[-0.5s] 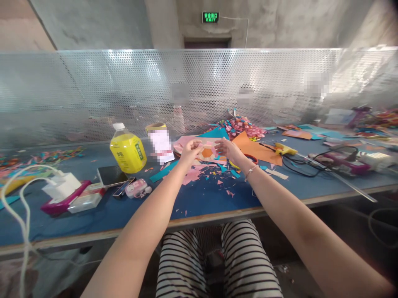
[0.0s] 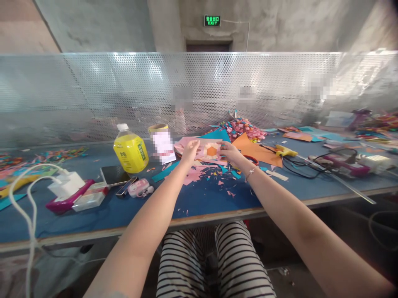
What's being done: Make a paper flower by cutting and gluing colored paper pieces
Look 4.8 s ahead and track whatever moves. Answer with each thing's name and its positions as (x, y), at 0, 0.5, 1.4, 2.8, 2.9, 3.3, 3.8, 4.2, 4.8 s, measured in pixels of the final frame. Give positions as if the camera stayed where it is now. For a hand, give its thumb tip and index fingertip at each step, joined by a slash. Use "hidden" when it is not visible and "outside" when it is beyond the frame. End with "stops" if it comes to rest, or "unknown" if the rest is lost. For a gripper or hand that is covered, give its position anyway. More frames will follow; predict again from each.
paper flower with orange center: (211, 151) (210, 166) (212, 170) stops
left hand: (200, 143)/(199, 144) (196, 158)/(196, 158) (198, 162)/(200, 159) (188, 176)/(190, 172) (187, 172)/(191, 168) (195, 178)/(192, 173) (192, 179)/(192, 174) (196, 182)/(195, 175) (189, 170)/(191, 167)
right hand: (217, 153)/(217, 144) (213, 161)/(216, 160) (220, 163)/(219, 163) (222, 156)/(219, 156) (222, 156)/(219, 157) (222, 157)/(218, 158) (222, 157)/(218, 158) (222, 157)/(218, 158) (224, 155)/(220, 156)

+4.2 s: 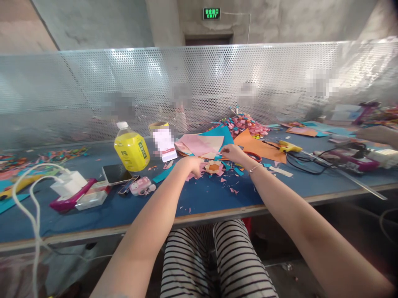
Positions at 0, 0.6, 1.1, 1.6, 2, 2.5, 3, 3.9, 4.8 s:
pink paper strip: hidden (187, 165) (186, 160) (187, 157) (193, 146) (198, 145) (198, 142) (196, 134) (199, 128)
yellow-handled scissors: hidden (237, 162) (237, 162) (237, 162) (237, 162) (238, 160) (241, 159) (233, 145) (218, 154)
left hand: (198, 179)/(197, 172) (191, 167)/(193, 164) (184, 159)/(188, 156) (186, 156)/(189, 153) (191, 145)/(190, 142) (196, 144)/(195, 141) (198, 145)/(195, 139) (199, 140)/(196, 138) (202, 136)/(199, 134)
right hand: (223, 153)/(220, 155) (226, 151)/(222, 152) (226, 152)/(222, 153) (235, 152)/(234, 150) (245, 148)/(244, 143) (241, 158)/(243, 157) (242, 159)/(243, 159) (223, 142)/(228, 143) (209, 155)/(215, 155)

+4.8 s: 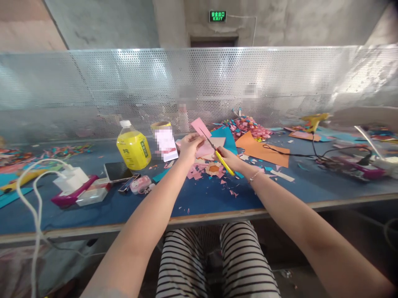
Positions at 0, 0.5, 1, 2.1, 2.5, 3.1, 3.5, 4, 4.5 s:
left hand: (204, 136)/(201, 135) (206, 137)/(202, 136) (206, 138)/(202, 136) (204, 136)/(200, 134) (198, 131)/(197, 131) (189, 147)/(183, 128) (210, 156)/(209, 158) (200, 134)/(201, 134) (202, 134)/(201, 138)

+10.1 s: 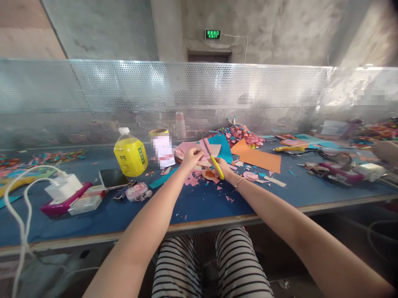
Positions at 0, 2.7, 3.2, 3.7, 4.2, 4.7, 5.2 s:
yellow-handled scissors: (214, 161) (224, 173) stops
yellow hot glue gun: (292, 149) (274, 123) (237, 129) (232, 146) (227, 147) stops
right hand: (206, 158)/(208, 166) (278, 131)/(280, 131) (233, 142)/(235, 140) (226, 153)/(229, 153) (226, 155)/(228, 154) stops

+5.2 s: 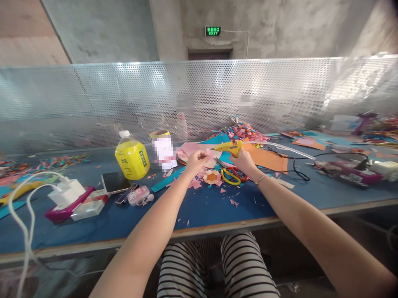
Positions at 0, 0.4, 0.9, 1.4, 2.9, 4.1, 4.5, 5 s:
pink paper strip: (208, 153) (206, 152) (206, 153) (207, 152) (206, 151) (216, 154) (214, 155) (212, 163)
yellow hot glue gun: (229, 147) (231, 147) (230, 147) (229, 147) (233, 151) (264, 155) stops
left hand: (211, 156)/(207, 158) (207, 154)/(201, 152) (208, 154)/(205, 153) (210, 153)/(206, 153) (209, 152)/(205, 152) (216, 157)/(214, 155) (216, 163)/(212, 160) (214, 171)/(210, 169)
right hand: (231, 157)/(232, 152) (231, 155)/(234, 152) (228, 154)/(231, 153) (229, 154)/(231, 153) (232, 158)/(239, 152) (216, 157)/(220, 155) (220, 154)/(223, 156) (229, 153)/(231, 152)

